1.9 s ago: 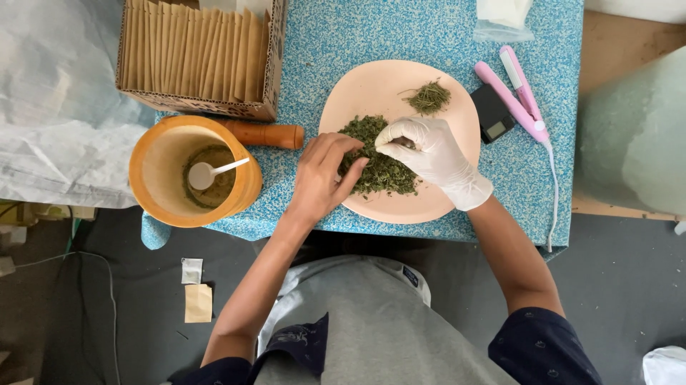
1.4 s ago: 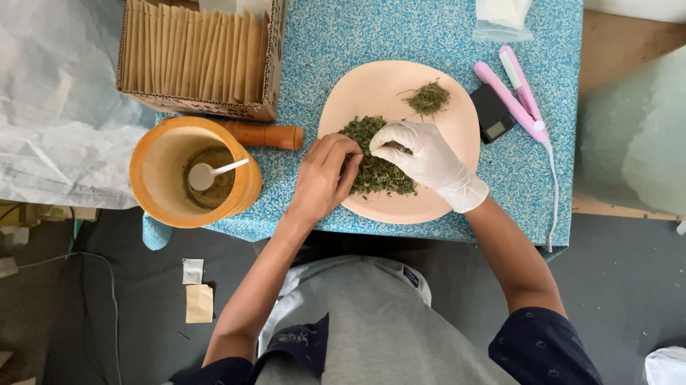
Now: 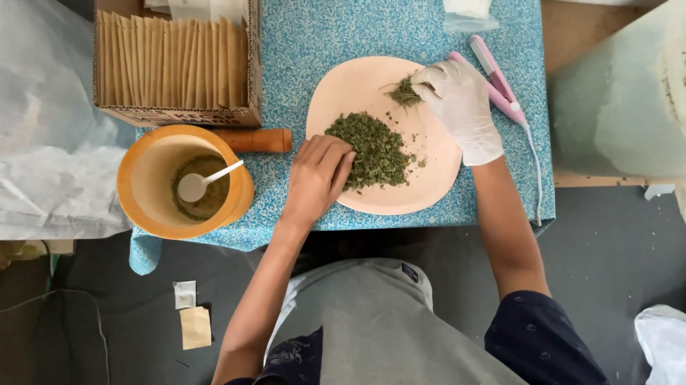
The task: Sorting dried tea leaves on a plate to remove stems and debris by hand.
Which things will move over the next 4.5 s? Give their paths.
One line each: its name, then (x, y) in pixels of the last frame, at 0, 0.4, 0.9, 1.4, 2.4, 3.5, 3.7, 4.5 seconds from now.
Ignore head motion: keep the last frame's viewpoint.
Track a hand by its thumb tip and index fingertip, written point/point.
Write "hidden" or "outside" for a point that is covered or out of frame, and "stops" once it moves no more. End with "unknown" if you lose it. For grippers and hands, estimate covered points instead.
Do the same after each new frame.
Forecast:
left hand: (351, 153)/(351, 154) (352, 153)/(351, 154) (353, 151)/(353, 150) (341, 145)/(341, 148) (350, 147)/(354, 147) (347, 147)/(349, 149) (347, 149)/(347, 149) (366, 165)/(359, 158)
right hand: (415, 78)/(419, 89) (420, 80)/(417, 79) (405, 86)/(398, 86) (361, 138)/(364, 134) (358, 147)/(361, 146) (380, 112)/(382, 111) (420, 77)/(418, 80) (418, 75)/(422, 82)

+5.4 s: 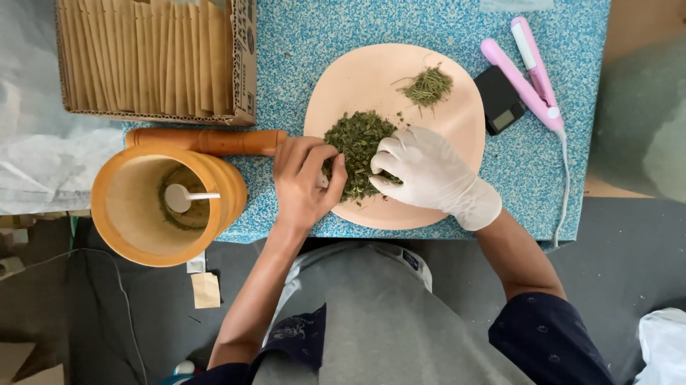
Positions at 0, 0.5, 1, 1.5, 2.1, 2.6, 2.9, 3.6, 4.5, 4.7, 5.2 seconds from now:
thin dried tea stem: hidden hidden (368, 173) (366, 166) (350, 162) (355, 162) stops
left hand: (338, 154)/(339, 156) (364, 181)/(363, 166) (364, 175)/(364, 172) (355, 166)/(358, 165) (334, 159)/(341, 158) (338, 158)/(343, 157) (345, 158)/(347, 157) (347, 156)/(349, 156) (351, 160)/(354, 160) stops
right hand: (375, 176)/(386, 171) (379, 171)/(388, 172) (377, 169)/(387, 166) (379, 162)/(386, 161) (372, 166)/(379, 161) (368, 169)/(377, 160) (371, 168)/(375, 166) (369, 157)/(370, 157) (365, 157)/(364, 158) stops

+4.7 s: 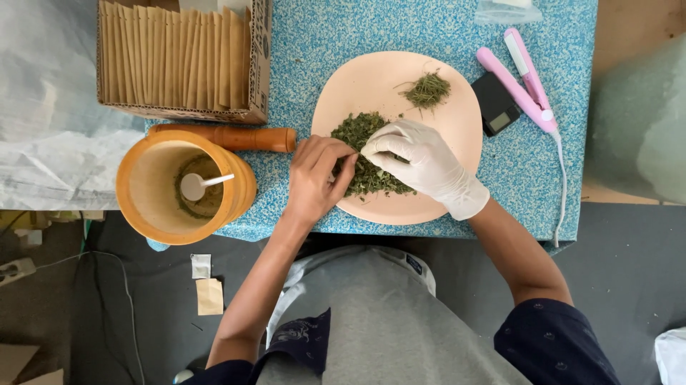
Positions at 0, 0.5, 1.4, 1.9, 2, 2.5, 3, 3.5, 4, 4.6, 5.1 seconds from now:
left hand: (354, 154)/(355, 154) (356, 157)/(357, 157) (356, 157)/(357, 150) (356, 159)/(351, 142) (354, 160)/(349, 144) (360, 209)/(363, 184) (345, 195)/(351, 191) (343, 195)/(349, 192) (350, 192)/(353, 189) (351, 188)/(353, 181) (351, 185)/(354, 184)
right hand: (369, 152)/(368, 152) (367, 156)/(364, 154) (369, 149)/(363, 148) (444, 74)/(448, 71) (440, 77)/(443, 74) (411, 157)/(412, 163) (375, 173)/(375, 158) (364, 178)/(373, 162) (371, 171)/(376, 168) (380, 183)/(383, 182) (379, 185)/(383, 182)

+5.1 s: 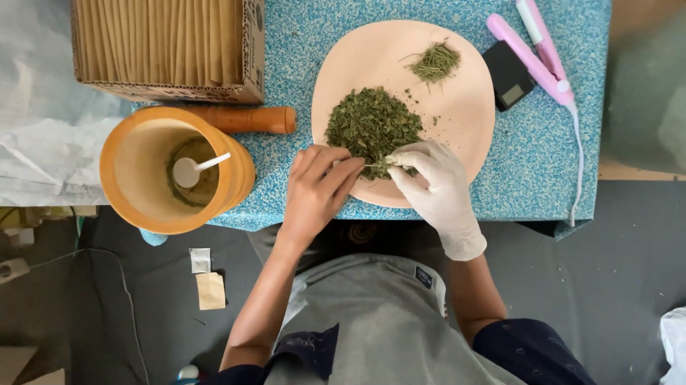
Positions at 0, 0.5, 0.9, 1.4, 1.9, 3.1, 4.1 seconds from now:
left hand: (359, 163)/(362, 162) (356, 165)/(361, 159) (357, 165)/(360, 164) (358, 168)/(361, 168) (357, 167)/(359, 167) (374, 168)/(379, 172) (269, 330)/(246, 321)
right hand: (388, 163)/(393, 160) (394, 163)/(396, 159) (421, 156)/(412, 147) (378, 172)/(386, 172) (378, 169)/(385, 169) (384, 178)/(388, 167) (454, 46)/(466, 24)

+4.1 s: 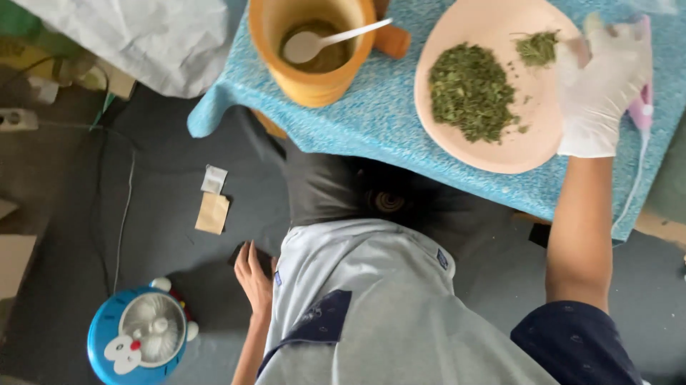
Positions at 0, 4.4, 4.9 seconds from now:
smartphone: (255, 262) (236, 233) (234, 231)
left hand: (274, 257)/(254, 241) (245, 230)/(230, 241) (257, 229)/(230, 242)

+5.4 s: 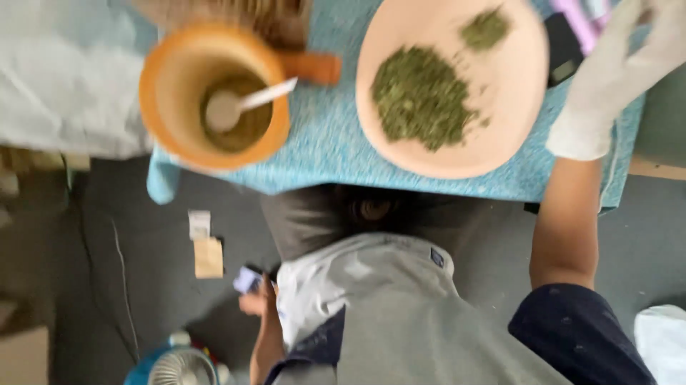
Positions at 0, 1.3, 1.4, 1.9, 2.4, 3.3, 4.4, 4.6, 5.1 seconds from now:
right hand: (656, 12)/(636, 12) (573, 30)/(553, 24) (543, 43)/(525, 34) (546, 34)/(544, 31) (467, 129)/(472, 106) (465, 116)/(467, 112) (478, 97)/(478, 91) (463, 99)/(472, 93) (494, 69)/(500, 72)

